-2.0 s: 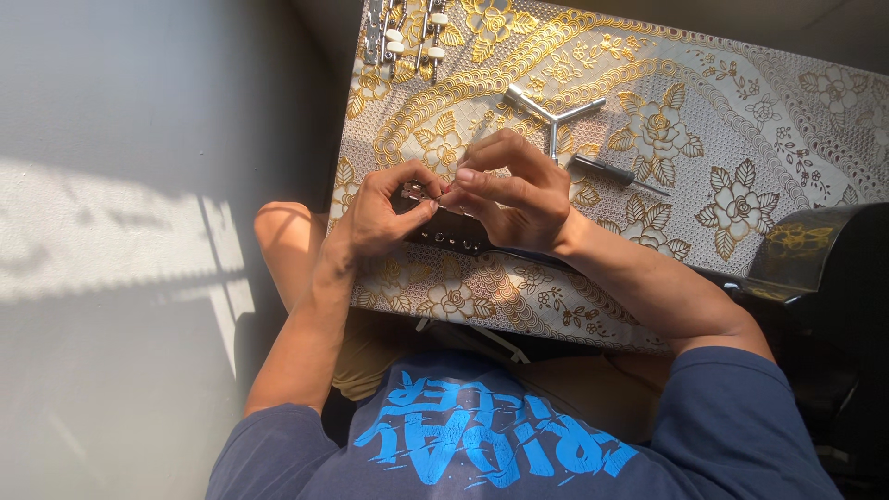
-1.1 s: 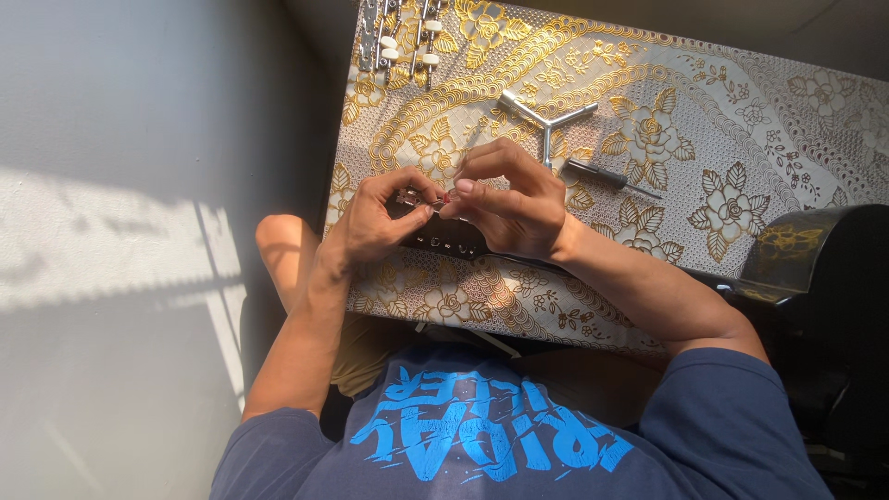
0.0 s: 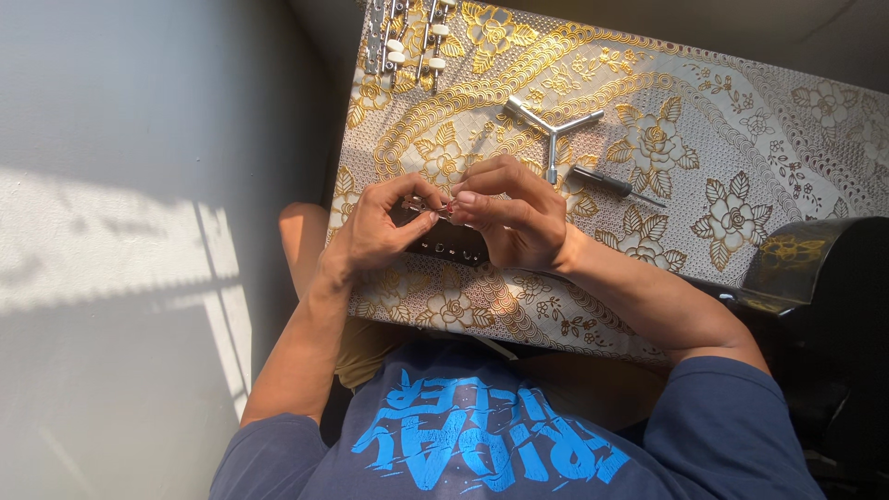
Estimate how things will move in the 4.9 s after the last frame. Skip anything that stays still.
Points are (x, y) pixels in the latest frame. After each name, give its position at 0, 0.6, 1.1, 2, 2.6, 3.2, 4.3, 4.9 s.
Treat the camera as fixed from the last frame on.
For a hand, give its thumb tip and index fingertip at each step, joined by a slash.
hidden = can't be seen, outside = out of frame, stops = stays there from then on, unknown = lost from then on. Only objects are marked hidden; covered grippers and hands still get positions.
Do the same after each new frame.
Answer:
right hand: (454, 214)/(451, 204) (465, 202)/(465, 187) (464, 203)/(455, 190) (460, 211)/(453, 201) stops

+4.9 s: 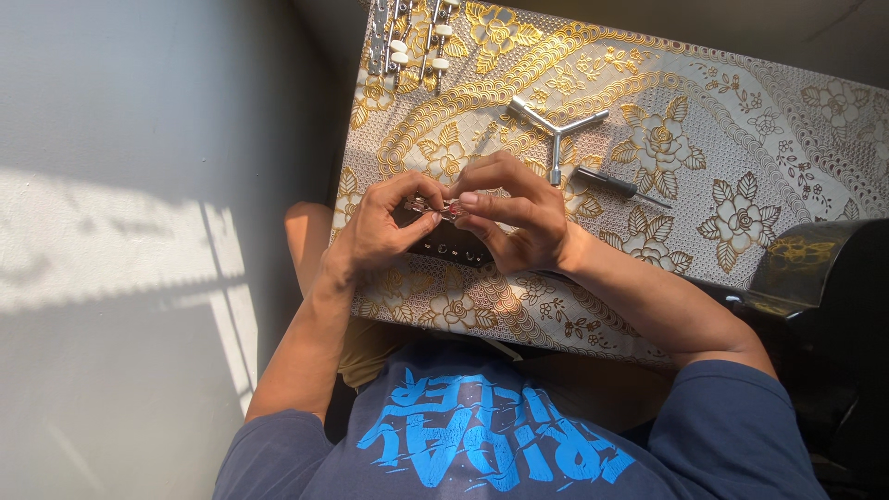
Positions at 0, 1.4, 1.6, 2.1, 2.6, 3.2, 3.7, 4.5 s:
small red-handled screwdriver: (453, 207) (453, 206) (454, 205) (489, 150) hidden hidden hidden (456, 179)
left hand: (439, 217)/(440, 211) (439, 218)/(442, 212) (439, 217)/(442, 211) (439, 217)/(442, 212) (442, 212)/(439, 205) (410, 82)/(411, 77) (421, 35)/(419, 31) (441, 210)/(451, 179)
right hand: (461, 212)/(458, 200) (461, 211)/(455, 198) (455, 213)/(451, 203) (495, 176)/(464, 193) (464, 196)/(451, 217) (477, 216)/(463, 220) (468, 215)/(469, 222) (486, 197)/(465, 218)

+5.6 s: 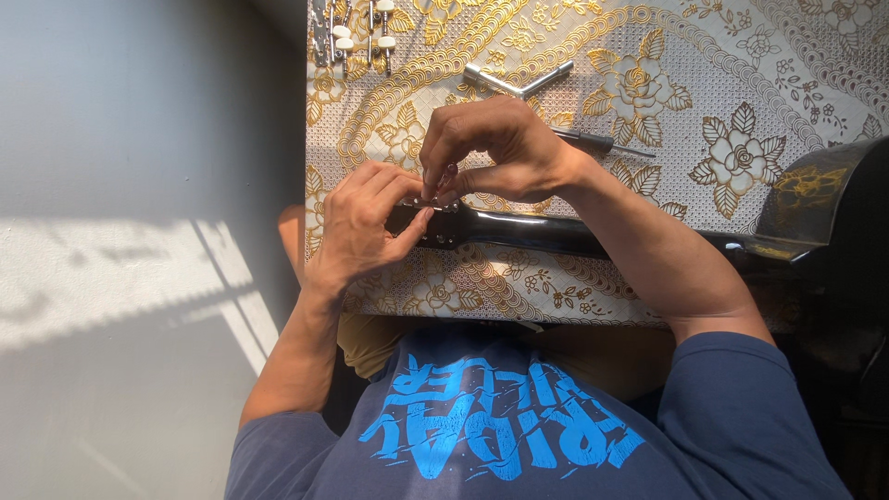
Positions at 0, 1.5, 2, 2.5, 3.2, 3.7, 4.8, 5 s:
small red-handled screwdriver: (443, 181) hidden (439, 203) (440, 201) (440, 201) (449, 195) stops
right hand: (425, 200)/(420, 189) (424, 203)/(414, 183) (437, 210)/(439, 200) (443, 202)/(441, 194) (445, 202)/(438, 192) (456, 192)/(449, 182) (446, 206)/(451, 190) (454, 196)/(451, 185)

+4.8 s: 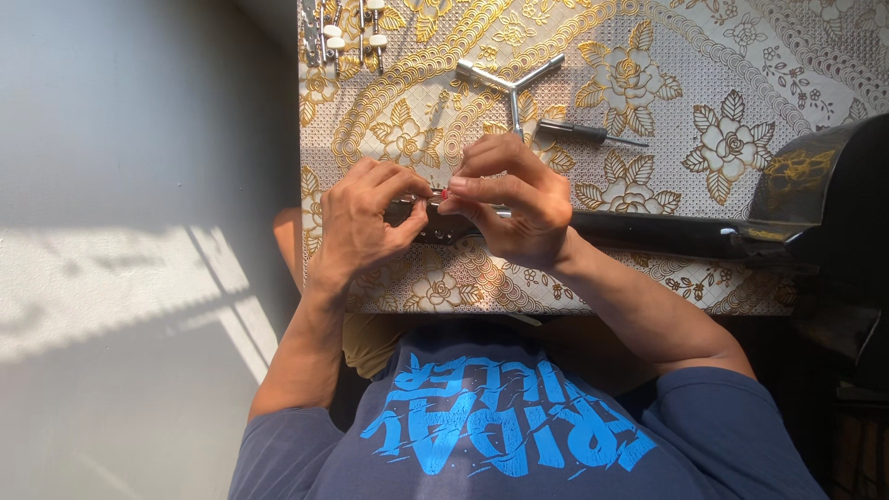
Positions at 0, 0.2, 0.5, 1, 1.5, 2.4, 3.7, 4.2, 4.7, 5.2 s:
right hand: (445, 201)/(450, 184) (453, 189)/(450, 179) (443, 206)/(448, 193) (444, 202)/(449, 182) (446, 196)/(451, 178) (450, 199)/(456, 173) (459, 196)/(452, 181) (463, 196)/(451, 189) (459, 197)/(449, 183) (451, 203)/(450, 185)

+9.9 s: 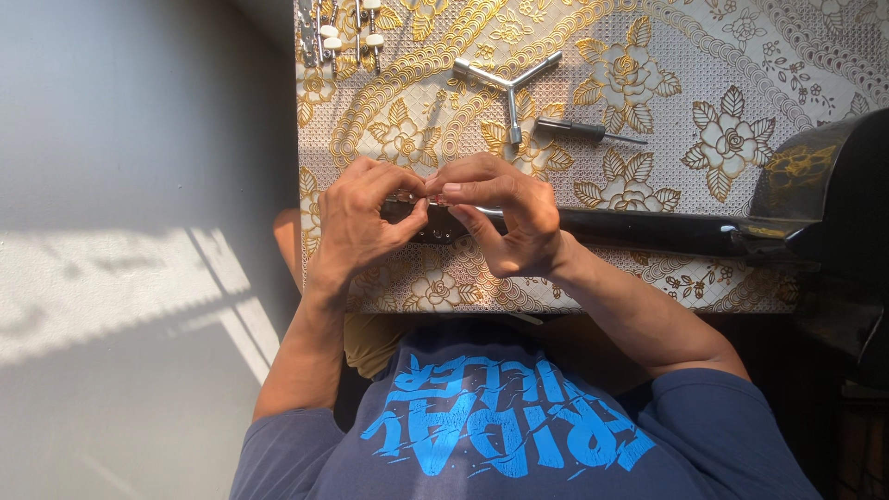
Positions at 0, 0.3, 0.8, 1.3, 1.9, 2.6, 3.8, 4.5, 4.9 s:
right hand: (447, 205)/(442, 191) (449, 201)/(453, 187) (451, 197)/(456, 176) (452, 194)/(457, 177) (460, 190)/(460, 172) (447, 201)/(451, 174) (462, 192)/(459, 172) (443, 208)/(450, 185) (461, 197)/(457, 176)

